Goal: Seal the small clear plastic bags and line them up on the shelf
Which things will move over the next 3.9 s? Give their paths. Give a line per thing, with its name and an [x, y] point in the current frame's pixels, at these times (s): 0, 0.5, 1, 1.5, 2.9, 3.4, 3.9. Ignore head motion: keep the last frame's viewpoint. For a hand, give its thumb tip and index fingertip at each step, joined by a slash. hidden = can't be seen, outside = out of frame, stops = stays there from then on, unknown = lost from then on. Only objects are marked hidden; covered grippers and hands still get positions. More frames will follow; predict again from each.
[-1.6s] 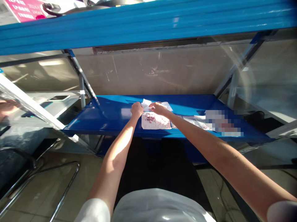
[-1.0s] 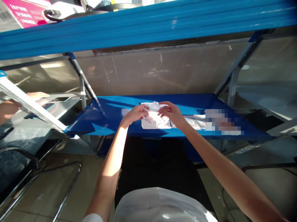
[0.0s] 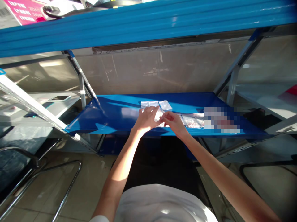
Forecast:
small clear plastic bag: [157, 117] [154, 115] [143, 122] [143, 121] [149, 124] [143, 123] [143, 123]
left hand: [162, 120]/[161, 108] [160, 118]/[156, 114] [150, 120]/[146, 115] [150, 120]/[146, 114] [156, 124]/[154, 119] [151, 120]/[148, 115] [152, 121]/[148, 115]
right hand: [159, 117]/[163, 120] [160, 115]/[159, 115] [152, 117]/[151, 118] [152, 118]/[151, 119] [155, 114]/[154, 117] [154, 118]/[154, 120] [154, 114]/[155, 117]

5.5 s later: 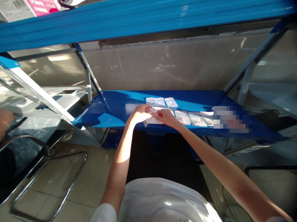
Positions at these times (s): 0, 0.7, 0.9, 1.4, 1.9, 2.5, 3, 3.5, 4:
right hand: [156, 117]/[157, 118] [153, 111]/[158, 115] [156, 107]/[158, 111] [156, 116]/[156, 118] [157, 114]/[157, 116] [153, 111]/[155, 115] [161, 109]/[160, 111] [160, 112]/[159, 114] [160, 112]/[160, 114]

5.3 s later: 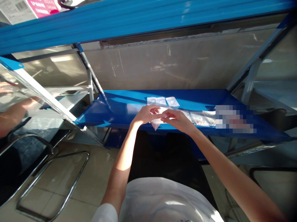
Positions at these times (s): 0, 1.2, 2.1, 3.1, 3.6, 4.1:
small clear plastic bag: [156, 121] [165, 117] [169, 121] [173, 120] [188, 118] [187, 113]
left hand: [165, 116]/[162, 112] [164, 111]/[161, 113] [172, 114]/[169, 116] [175, 115]/[173, 118] [185, 122]/[181, 113] [184, 114]/[181, 109]
right hand: [160, 119]/[162, 119] [172, 111]/[171, 115] [173, 112]/[174, 117] [174, 114]/[175, 117] [190, 111]/[191, 115] [191, 115]/[195, 105]

